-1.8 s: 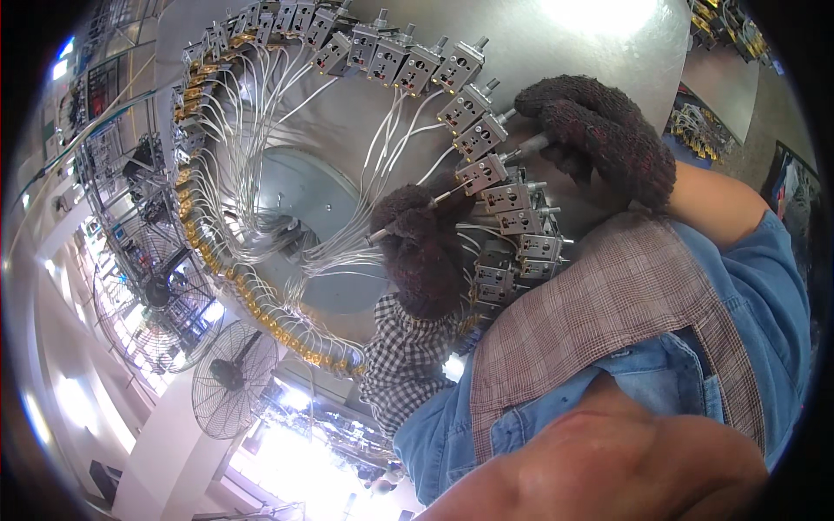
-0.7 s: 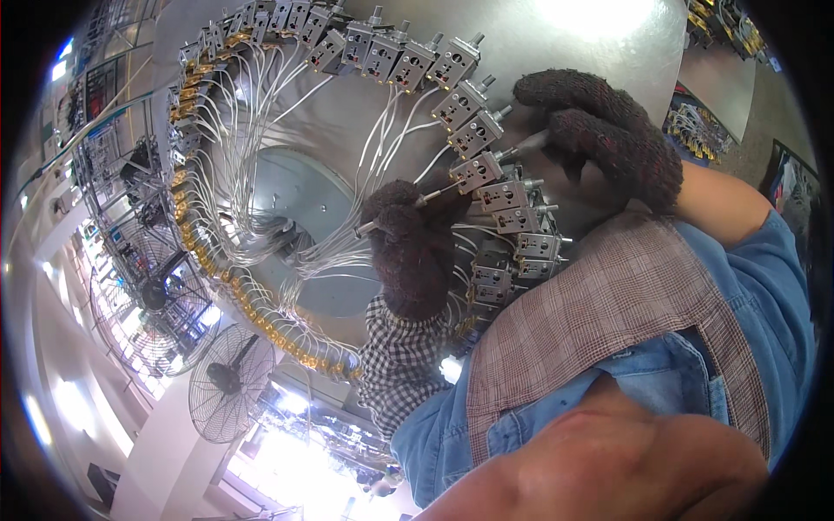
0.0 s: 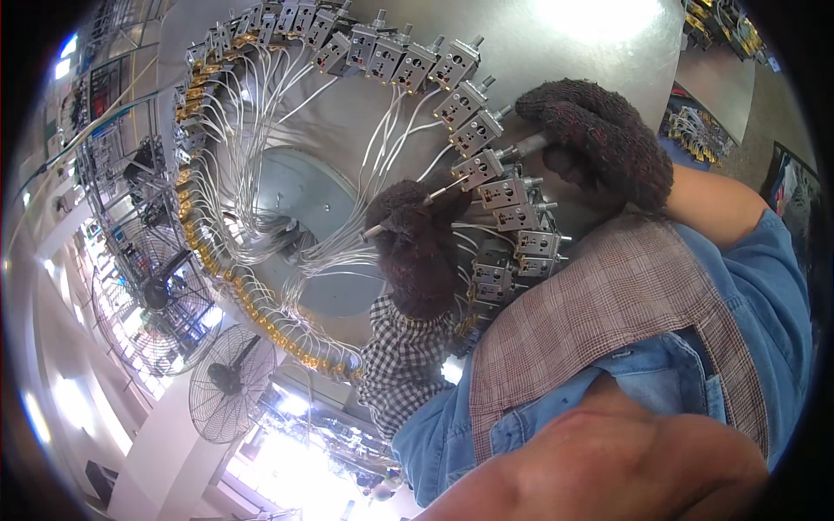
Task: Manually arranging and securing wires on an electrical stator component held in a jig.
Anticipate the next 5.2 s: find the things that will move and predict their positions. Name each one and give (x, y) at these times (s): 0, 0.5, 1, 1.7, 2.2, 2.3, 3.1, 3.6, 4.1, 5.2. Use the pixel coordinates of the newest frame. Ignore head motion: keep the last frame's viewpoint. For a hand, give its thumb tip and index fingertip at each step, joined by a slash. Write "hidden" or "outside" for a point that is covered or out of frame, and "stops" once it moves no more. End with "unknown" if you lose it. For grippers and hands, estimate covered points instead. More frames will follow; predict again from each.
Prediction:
slim metal screwdriver: (414, 208) (405, 201) (397, 193) (423, 204) (427, 201) (429, 199) (428, 196) (431, 194) (433, 196) (434, 217)
gray-handled screwdriver: (529, 146) (523, 143) (527, 131) (576, 163) (561, 171) (565, 172) (560, 170) (564, 168) (562, 170) (582, 188)
left hand: (402, 214)/(399, 184) (386, 206)/(394, 179) (382, 199)/(391, 169) (417, 211)/(424, 179) (409, 203)/(426, 178) (409, 203)/(425, 176) (412, 199)/(421, 174) (421, 198)/(429, 174) (417, 192)/(434, 175) (430, 219)/(442, 196)
right hand: (558, 157)/(539, 113) (550, 115)/(522, 100) (552, 117)/(524, 90) (619, 150)/(590, 109) (590, 164)/(573, 115) (595, 170)/(577, 119) (602, 151)/(574, 121) (601, 146)/(571, 122) (602, 153)/(571, 130) (615, 177)/(596, 128)

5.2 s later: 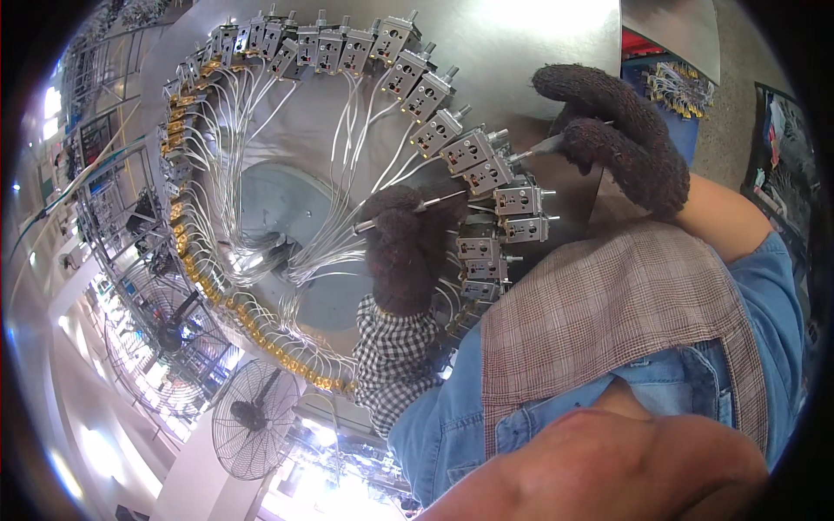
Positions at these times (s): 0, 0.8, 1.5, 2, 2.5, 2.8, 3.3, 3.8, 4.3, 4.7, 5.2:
slim metal screwdriver: (409, 211) (420, 199) (422, 199) (422, 196) (422, 195) (423, 196) (423, 195) (415, 180) (341, 74) (282, 41) (295, 43)
gray-handled screwdriver: (549, 145) (543, 149) (544, 148) (542, 149) (544, 149) (545, 148) (549, 147) (511, 120) outside outside outside
ring-shaped bunch of wired metal components: (335, 202) (335, 202) (335, 202) (335, 202) (335, 202) (335, 202) (335, 202) (335, 202) (289, 143) (263, 114) (250, 121)
left hand: (404, 213)/(415, 190) (404, 202)/(436, 175) (407, 197)/(440, 169) (396, 200)/(436, 172) (447, 200)/(454, 173) (412, 193)/(433, 174) (407, 192)/(429, 167) (400, 176)/(422, 158) (317, 77)/(344, 62) (273, 36)/(283, 29) (281, 46)/(288, 29)
right hand: (580, 124)/(548, 81) (575, 140)/(546, 100) (573, 120)/(542, 101) (574, 139)/(546, 91) (577, 145)/(547, 97) (574, 152)/(548, 106) (580, 132)/(552, 87) (546, 94)/(496, 76) outside outside outside

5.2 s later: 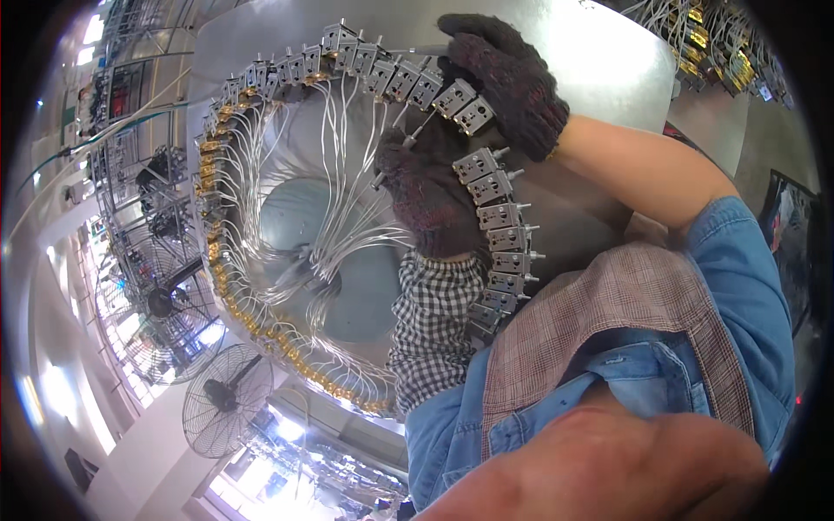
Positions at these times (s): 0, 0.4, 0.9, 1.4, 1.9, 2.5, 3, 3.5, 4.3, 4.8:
slim metal screwdriver: (405, 147) (405, 143) (401, 155) (398, 167) (397, 170) (400, 167) (400, 172) stops
gray-handled screwdriver: (437, 52) (468, 65) (506, 84) (503, 111) (499, 114) (499, 110) (501, 119) (502, 118) stops
left hand: (391, 149)/(397, 122) (405, 137)/(413, 108) (376, 160)/(409, 127) (383, 168)/(400, 143) (381, 172)/(401, 147) (389, 166)/(401, 148) (399, 170)/(402, 152) (393, 169)/(403, 150) (408, 167)/(409, 151) (404, 170)/(410, 152)
right hand: (461, 53)/(449, 35) (442, 86)/(428, 56) (538, 69)/(518, 66) (528, 88)/(514, 92) (525, 98)/(504, 89) (521, 96)/(498, 72) (519, 88)/(500, 87) (519, 90)/(502, 83) (514, 87)/(500, 86) (521, 97)/(502, 78)

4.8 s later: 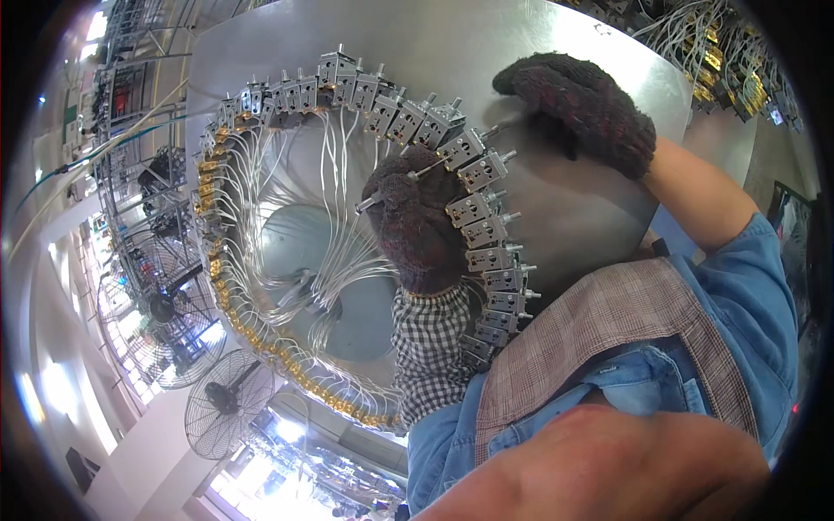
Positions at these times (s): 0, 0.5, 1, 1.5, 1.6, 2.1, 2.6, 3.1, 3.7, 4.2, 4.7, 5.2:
slim metal screwdriver: (404, 181) (401, 185) (402, 183) (398, 194) (406, 202) (415, 208) (418, 209) (423, 206) stops
gray-handled screwdriver: (511, 120) (506, 121) (510, 120) (534, 121) (544, 134) (533, 155) (537, 155) (538, 153) (543, 154) (544, 152) stops
left hand: (403, 179)/(408, 158) (408, 180)/(412, 159) (387, 182)/(408, 158) (386, 197)/(407, 169) (392, 210)/(407, 179) (403, 211)/(408, 185) (409, 206)/(406, 182) (420, 203)/(420, 182) (415, 203)/(406, 177) (417, 205)/(409, 180) (412, 204)/(430, 178) (407, 200)/(422, 176)
right hand: (526, 93)/(503, 71) (521, 84)/(504, 96) (525, 91)/(503, 78) (562, 100)/(536, 72) (572, 110)/(545, 84) (557, 132)/(531, 103) (566, 132)/(538, 116) (560, 121)/(539, 126) (568, 126)/(543, 106) (568, 128)/(545, 113) (568, 119)/(548, 119) (568, 113)/(545, 115)

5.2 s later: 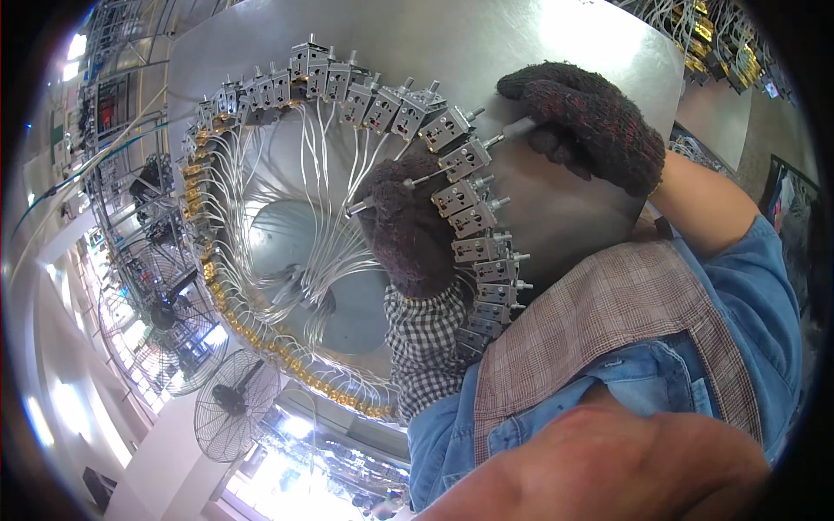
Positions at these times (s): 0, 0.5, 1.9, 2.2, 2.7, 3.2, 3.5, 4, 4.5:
slim metal screwdriver: (399, 189) (403, 191) (387, 231) (399, 224) (400, 219) (398, 217) (395, 216) stops
gray-handled screwdriver: (517, 128) (521, 126) (533, 154) (514, 163) (512, 165) (508, 165) stops
left hand: (381, 190)/(395, 165) (394, 195)/(401, 168) (375, 239)/(381, 206) (385, 238)/(394, 203) (374, 228)/(392, 197) (381, 220)/(397, 196) (388, 218)/(398, 196) (378, 214)/(396, 195) (387, 213)/(396, 196)
right hand: (535, 90)/(514, 94) (539, 88)/(518, 91) (561, 129)/(533, 101) (537, 137)/(513, 109) (540, 158)/(512, 119) (540, 138)/(513, 118) (533, 128)/(508, 116) (540, 147)/(509, 115) (532, 150)/(506, 122)

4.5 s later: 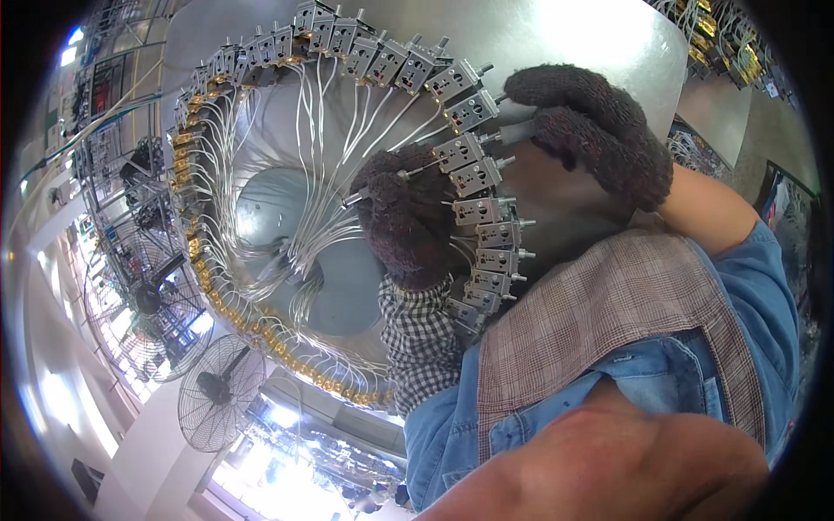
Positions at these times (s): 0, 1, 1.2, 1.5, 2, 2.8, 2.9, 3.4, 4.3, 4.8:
slim metal screwdriver: (392, 180) (394, 180) (390, 213) (401, 216) (400, 203) (401, 197) stops
gray-handled screwdriver: (517, 133) (518, 128) (545, 134) (537, 151) (524, 143) (523, 144) (528, 141) (524, 144) (519, 143) (520, 139)
left hand: (387, 179)/(398, 162) (383, 181)/(395, 158) (380, 218)/(387, 181) (387, 223)/(395, 191) (384, 209)/(392, 182) (392, 201)/(399, 174) (394, 200)/(400, 173) (389, 202)/(397, 173) (384, 198)/(393, 174) (390, 198)/(402, 173)
right hand: (547, 119)/(520, 91) (548, 106)/(523, 71) (575, 119)/(548, 82) (564, 136)/(540, 99) (552, 132)/(526, 99) (558, 121)/(528, 103) (561, 119)/(532, 102) (558, 130)/(530, 94) (551, 116)/(524, 109) (550, 110)/(521, 104)

